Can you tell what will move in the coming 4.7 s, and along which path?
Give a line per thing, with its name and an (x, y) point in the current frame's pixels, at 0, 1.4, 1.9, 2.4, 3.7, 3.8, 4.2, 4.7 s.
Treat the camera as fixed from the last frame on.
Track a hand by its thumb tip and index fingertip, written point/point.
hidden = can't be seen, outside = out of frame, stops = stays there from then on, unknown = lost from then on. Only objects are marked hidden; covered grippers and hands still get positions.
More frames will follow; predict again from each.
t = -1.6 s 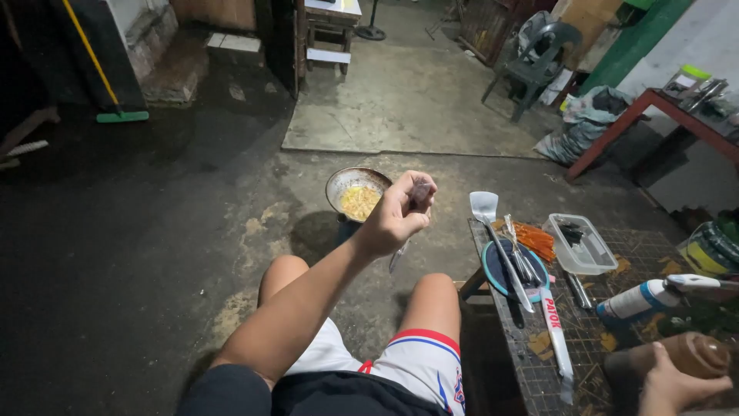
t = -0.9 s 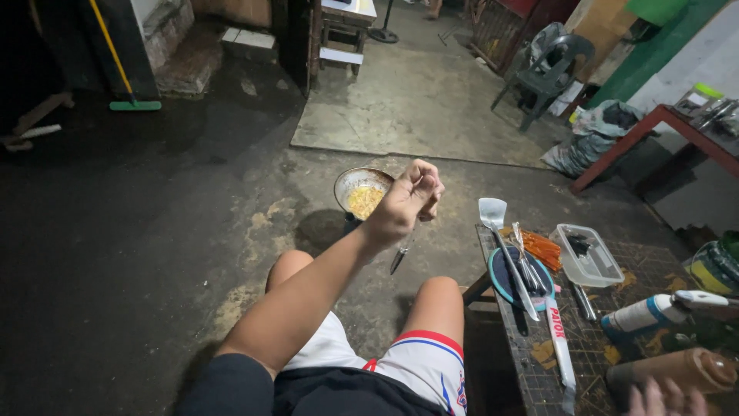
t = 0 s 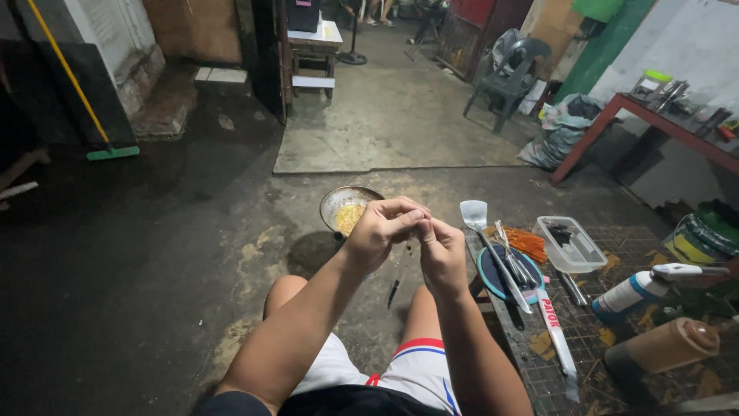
thin clear plastic sachet of dark sauce: (397, 281) (411, 275) (382, 276) (380, 288) (375, 296) (374, 298) (401, 282) (399, 276)
left hand: (425, 213)/(430, 216) (430, 208)/(431, 215) (418, 186)/(418, 191) (417, 195)/(416, 201) (401, 186)/(403, 201) (401, 188)/(402, 200) (383, 260)/(403, 286) (379, 267)/(388, 289)
right hand: (422, 214)/(405, 233) (418, 218)/(409, 234) (386, 242)/(379, 250) (385, 263)/(375, 267) (378, 273)/(374, 290) (378, 276)/(373, 292) (399, 288)/(389, 297) (417, 268)/(404, 274)

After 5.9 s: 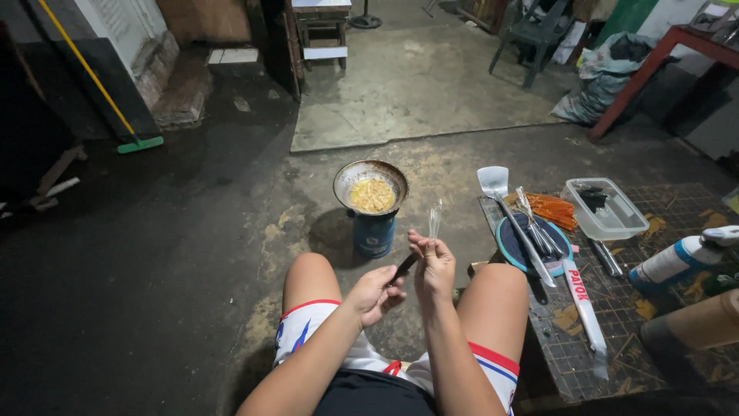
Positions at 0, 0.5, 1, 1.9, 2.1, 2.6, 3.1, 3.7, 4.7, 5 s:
thin clear plastic sachet of dark sauce: (410, 261) (409, 258) (404, 257) (402, 249) (395, 259) (390, 261) (384, 249) (380, 256) (394, 255) (395, 257)
left hand: (397, 266)/(401, 271) (398, 267)/(399, 264) (394, 273)/(392, 272) (399, 269)/(404, 271) (398, 274)/(399, 265) (389, 262)/(396, 255) (377, 256)/(379, 259) (366, 265)/(363, 273) (393, 254)/(398, 254) (395, 267)/(396, 254)
right hand: (431, 237)/(420, 243) (429, 237)/(420, 244) (425, 239)/(415, 245) (402, 247)/(394, 255) (394, 251)/(390, 257) (387, 259)/(393, 260) (383, 256)/(388, 264) (375, 267)/(373, 265) (396, 254)/(394, 256) (399, 251)/(396, 255)

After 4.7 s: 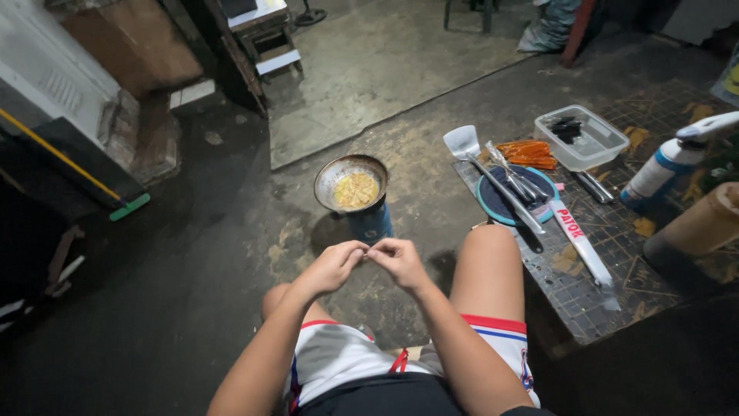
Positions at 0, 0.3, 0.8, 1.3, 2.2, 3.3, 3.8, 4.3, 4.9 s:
thin clear plastic sachet of dark sauce: (366, 253) (367, 255) (366, 256) (364, 262) (365, 275) (366, 268) (362, 272) (357, 259) (353, 278)
left hand: (363, 253)/(369, 251) (371, 263)/(368, 251) (369, 264)/(367, 256) (368, 275)/(367, 263) (362, 268)/(369, 278) (362, 271)/(366, 275) (366, 278)/(366, 273) (358, 268)/(360, 274) (360, 274)/(364, 278)
right hand: (367, 251)/(367, 254) (369, 248)/(368, 252) (368, 251)/(368, 255) (365, 258)/(367, 264) (365, 272)/(370, 276) (369, 260)/(366, 255) (364, 267)/(367, 275) (367, 257)/(369, 264) (361, 280)/(353, 260)

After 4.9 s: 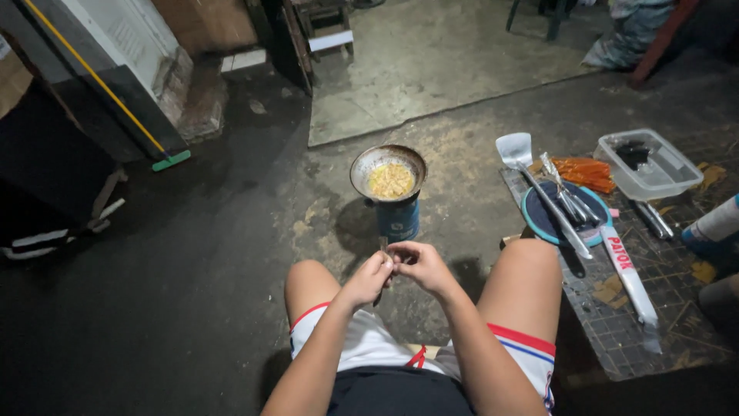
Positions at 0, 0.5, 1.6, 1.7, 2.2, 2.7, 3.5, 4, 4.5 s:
thin clear plastic sachet of dark sauce: (383, 266) (383, 258) (393, 258) (391, 259) (375, 287) (396, 266) (398, 280) stops
left hand: (391, 262)/(394, 267) (386, 263)/(390, 252) (389, 261)/(392, 254) (390, 260)/(395, 253) (393, 266)/(391, 272) (399, 257)/(401, 261) (405, 256)/(408, 258) (410, 256)/(414, 253) (415, 257)/(419, 258)
right hand: (393, 269)/(387, 248) (392, 267)/(381, 248) (394, 260)/(380, 245) (397, 259)/(384, 240) (394, 267)/(380, 245) (398, 266)/(399, 269) (412, 250)/(420, 258) (412, 245)/(421, 254) (430, 234)/(434, 246)

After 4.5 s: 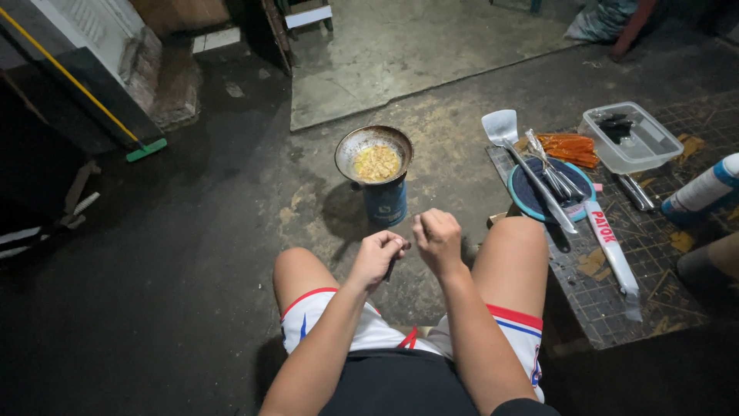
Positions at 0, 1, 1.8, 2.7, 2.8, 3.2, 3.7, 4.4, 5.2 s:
thin clear plastic sachet of dark sauce: (391, 265) (389, 260) (400, 260) (390, 252) (390, 252) (394, 244) (533, 139) hidden hidden
left hand: (404, 240)/(407, 241) (393, 241)/(399, 242) (405, 237)/(410, 240) (396, 239)/(394, 232) (397, 241)/(395, 234) (398, 249)/(397, 243) (382, 245)/(386, 241) (370, 233)/(376, 231) (364, 233)/(371, 232)
right hand: (418, 216)/(422, 228) (387, 233)/(383, 228) (405, 214)/(400, 219) (387, 225)/(389, 226) (389, 224)/(390, 226) (392, 237)/(394, 233) (509, 149)/(513, 147) (580, 166)/(578, 157) (553, 207)/(569, 207)

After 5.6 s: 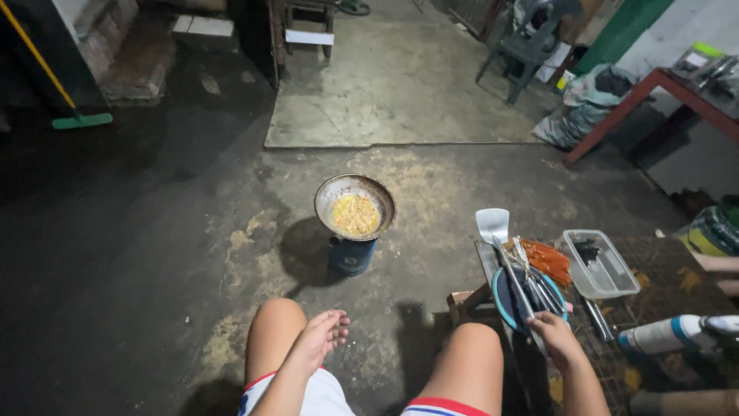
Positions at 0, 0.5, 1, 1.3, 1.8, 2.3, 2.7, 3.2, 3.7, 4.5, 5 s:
long metal spatula: (509, 270) (519, 251) (485, 237) (441, 224) (402, 221) (378, 236) (374, 226) (375, 232) (375, 213) (362, 219) (386, 216)
left hand: (338, 318)/(345, 316) (341, 316)/(347, 316) (346, 301)/(351, 297) (347, 280)/(350, 274) (349, 296)/(350, 293) (356, 299)/(356, 299) (353, 296)/(355, 297) (352, 296)/(354, 298) (350, 302)/(351, 304) stops
right hand: (527, 320)/(528, 323) (539, 308)/(540, 309) (505, 278)/(501, 280) (457, 256)/(458, 257) (413, 250)/(417, 247) (394, 259)/(392, 260) (389, 255)/(391, 248) (397, 263)/(392, 257) (394, 245)/(390, 238) (394, 242)/(384, 235) (402, 244)/(403, 238)

